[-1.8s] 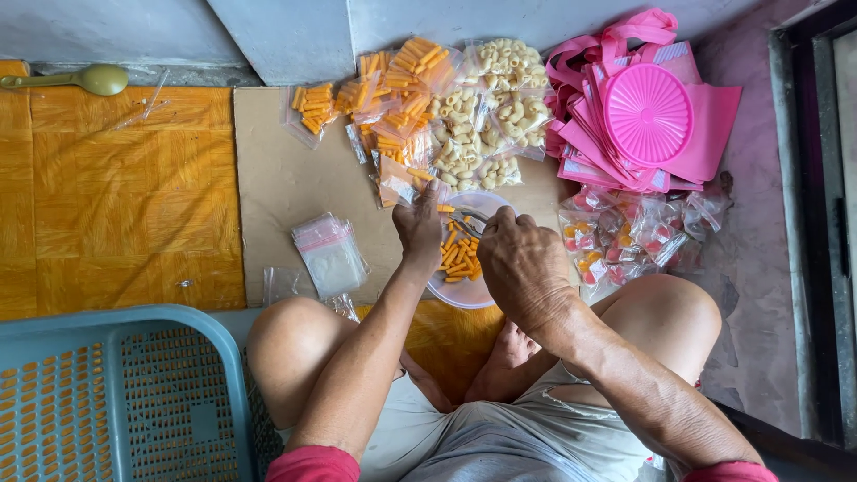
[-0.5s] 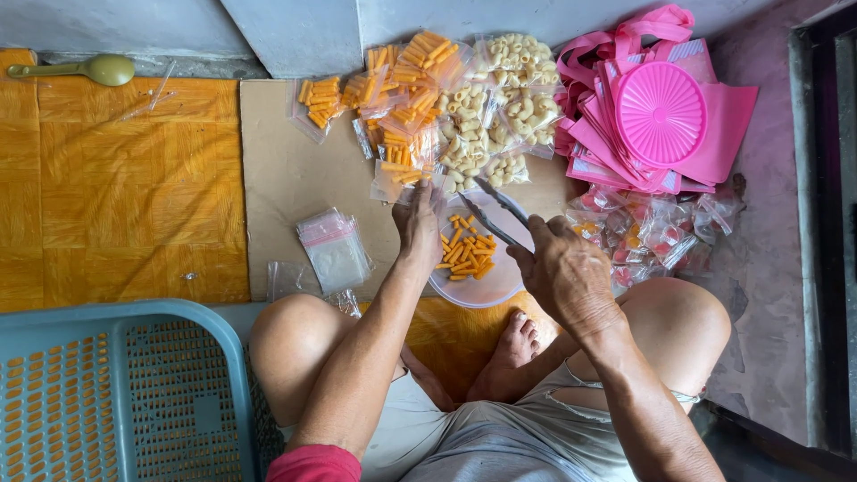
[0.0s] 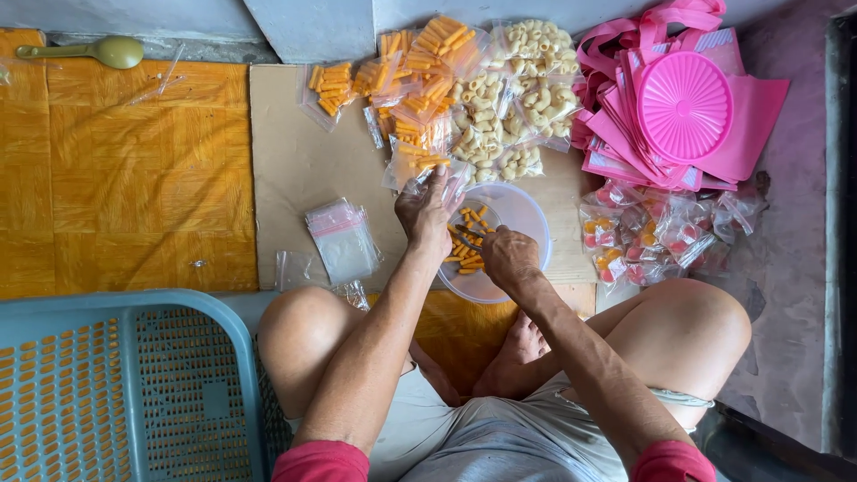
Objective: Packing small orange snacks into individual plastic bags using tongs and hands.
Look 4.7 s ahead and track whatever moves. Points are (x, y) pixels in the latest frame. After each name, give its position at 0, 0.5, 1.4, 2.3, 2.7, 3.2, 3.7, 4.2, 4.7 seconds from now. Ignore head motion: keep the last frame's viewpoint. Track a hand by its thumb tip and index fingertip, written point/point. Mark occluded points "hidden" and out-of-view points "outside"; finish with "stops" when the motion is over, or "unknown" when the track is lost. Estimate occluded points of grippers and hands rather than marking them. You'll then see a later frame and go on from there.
metal tongs: (473, 237) (527, 219) (496, 209) (509, 234) (492, 210) (510, 213) (514, 225) (469, 251) (521, 215)
orange snack stick: hidden hidden hidden (482, 217) (466, 194) hidden hidden hidden hidden
right hand: (493, 247)/(497, 248) (550, 244)/(556, 228) (512, 236)/(517, 213) (528, 255)/(535, 240) (516, 231)/(517, 210) (527, 244)/(538, 221) (525, 255)/(536, 229) (483, 262)/(492, 254) (548, 236)/(548, 219)

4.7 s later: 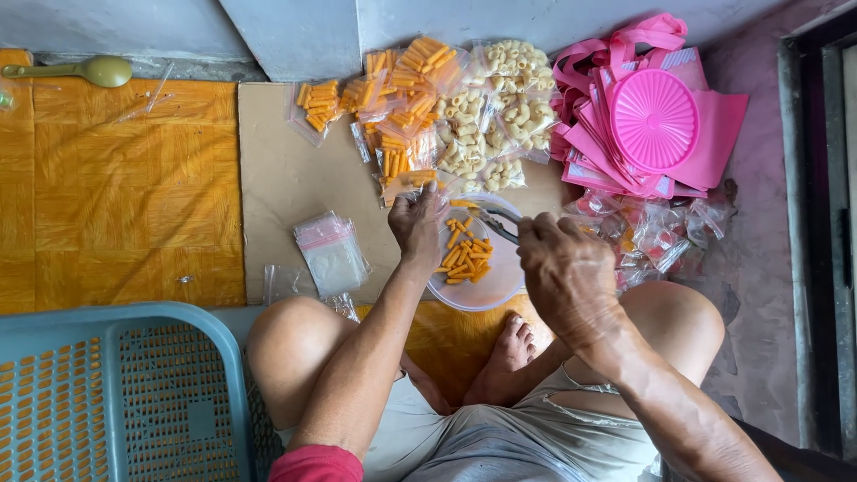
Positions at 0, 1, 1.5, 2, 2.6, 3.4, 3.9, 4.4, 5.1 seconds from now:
metal tongs: (502, 224) (486, 218) (482, 243) (473, 249) (476, 226) (487, 228) (480, 226) (480, 238) (474, 254)
small clear bag of orange snacks: (414, 185) (418, 181) (407, 180) (405, 179) (415, 180) (434, 174) (440, 172) (427, 191) (426, 203)
left hand: (433, 178)/(428, 191) (430, 182)/(431, 187) (419, 181)/(422, 186) (417, 182)/(422, 187) (438, 190)/(439, 195) (433, 183)/(440, 183) (423, 176)/(429, 178) (430, 179)/(430, 177) (406, 176)/(417, 182)
right hand: (528, 243)/(527, 227) (503, 246)/(508, 223) (494, 260)/(512, 259) (487, 266)/(499, 260) (499, 247)/(501, 228) (503, 253)/(507, 233) (498, 255)/(500, 236) (500, 270)/(505, 246) (499, 257)/(499, 256)

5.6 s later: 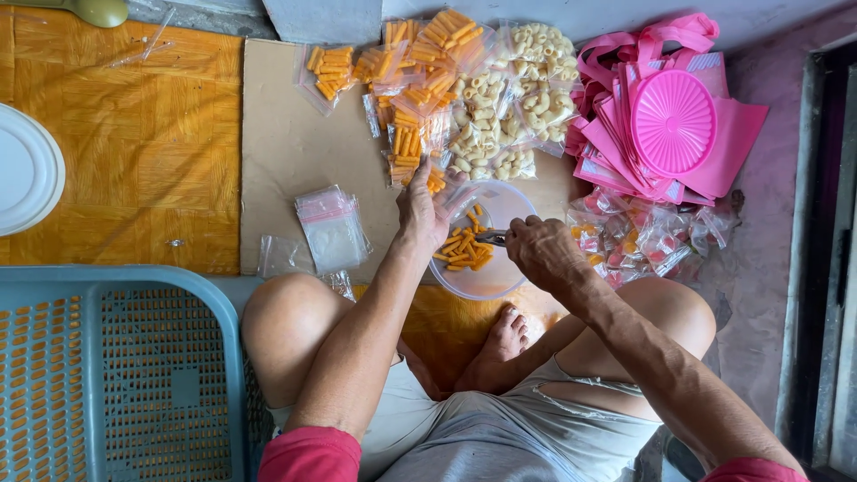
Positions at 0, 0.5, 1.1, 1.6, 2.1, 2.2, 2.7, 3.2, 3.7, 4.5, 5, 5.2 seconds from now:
metal tongs: (493, 237) (498, 237) (503, 212) (505, 231) (456, 226) (457, 229) (552, 228) (549, 278) (609, 420) outside stops
small clear bag of orange snacks: (439, 185) (438, 183) (438, 186) (440, 190) (439, 189) (439, 188) (443, 188) (458, 204) (470, 213) (458, 235) (522, 259) (529, 325)
bunch of orange snack sticks: hidden hidden hidden hidden hidden hidden (495, 211) (475, 230) (475, 217) hidden hidden hidden
left hand: (424, 155)/(430, 159) (421, 157)/(427, 164) (438, 169)/(437, 172) (430, 165)/(431, 168) (427, 161)/(428, 164) (427, 163)/(429, 166) (429, 163)/(431, 167) (435, 174)/(437, 178) (461, 188)/(459, 193) (501, 240)/(458, 212) (513, 265)/(491, 232) (513, 313)/(505, 259)
right hand: (518, 241)/(523, 247) (531, 237)/(528, 242) (532, 224)/(522, 216) (544, 244)/(539, 242) (475, 233)/(474, 230) (478, 233)/(477, 231) (586, 239)/(575, 236) (565, 246)/(556, 245) (597, 300)/(579, 293) (526, 267)/(532, 252) (577, 255)/(575, 248) (574, 278)/(562, 276)

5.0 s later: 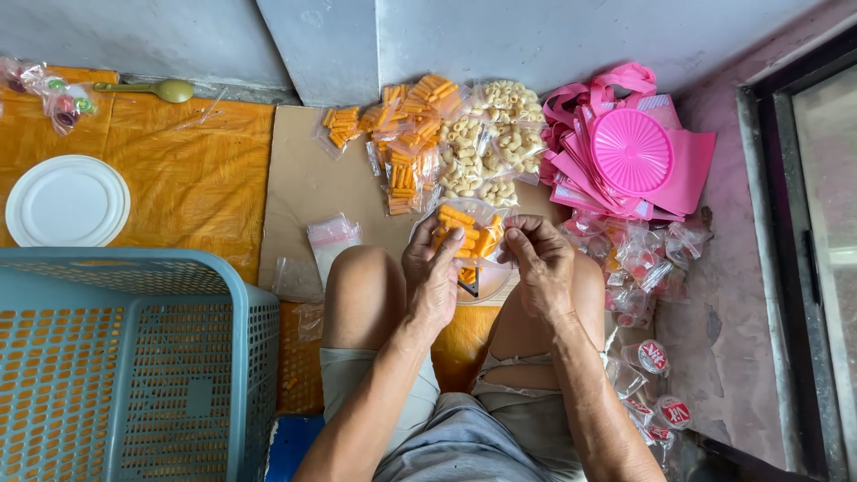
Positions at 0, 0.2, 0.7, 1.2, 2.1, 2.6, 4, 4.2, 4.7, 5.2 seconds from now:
small clear bag of orange snacks: (469, 233) (470, 276) (457, 286) (454, 283) (456, 280) (457, 278) (459, 289) (456, 297) (442, 301) (433, 178)
left hand: (460, 234)/(445, 214) (452, 258)/(454, 230) (462, 269)/(455, 262) (461, 273)/(448, 251) (461, 273)/(444, 245) (458, 271)/(442, 245) (448, 278)/(437, 251) (444, 276)/(439, 263) (419, 269)/(422, 258) (344, 231)/(338, 213)
right hand: (510, 227)/(510, 223) (507, 243)/(499, 243) (490, 270)/(494, 248) (489, 267)/(494, 249) (480, 265)/(489, 245) (482, 263)/(494, 246) (489, 272)/(504, 264) (489, 263)/(493, 247) (461, 277)/(456, 272) (469, 162)/(488, 157)

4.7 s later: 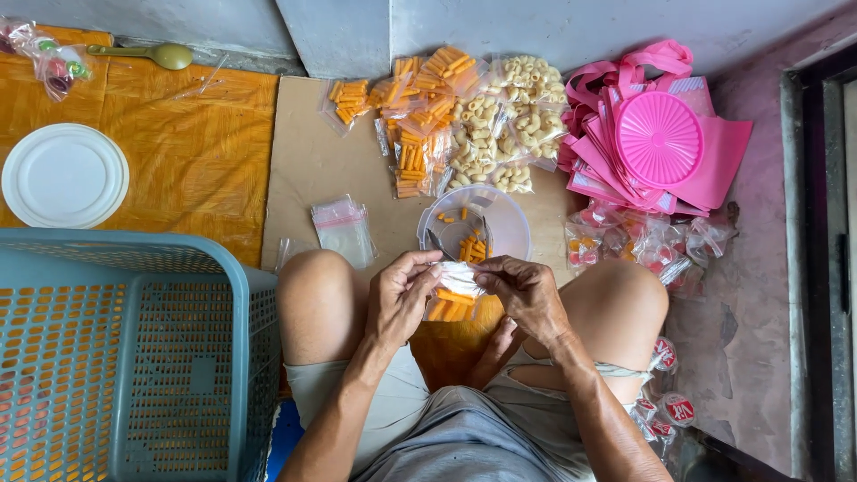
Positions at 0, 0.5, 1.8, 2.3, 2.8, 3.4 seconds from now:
metal tongs: (458, 249) (458, 249) (485, 257) (455, 243) (507, 251) (521, 297)
small clear bag of orange snacks: (454, 292) (449, 161) stops
empty clear plastic bag: hidden hidden (300, 249) (366, 154) (421, 218) (418, 198)
left hand: (437, 269)/(440, 256) (358, 230)/(351, 208) (314, 233)/(311, 225) (357, 158)/(347, 162) (411, 258)/(414, 224) (452, 233)/(452, 229)
right hand: (481, 278)/(475, 272) (492, 150)/(512, 143) (508, 296)/(522, 252) (484, 288)/(460, 264) (541, 293)/(525, 256) (542, 357)/(533, 316)

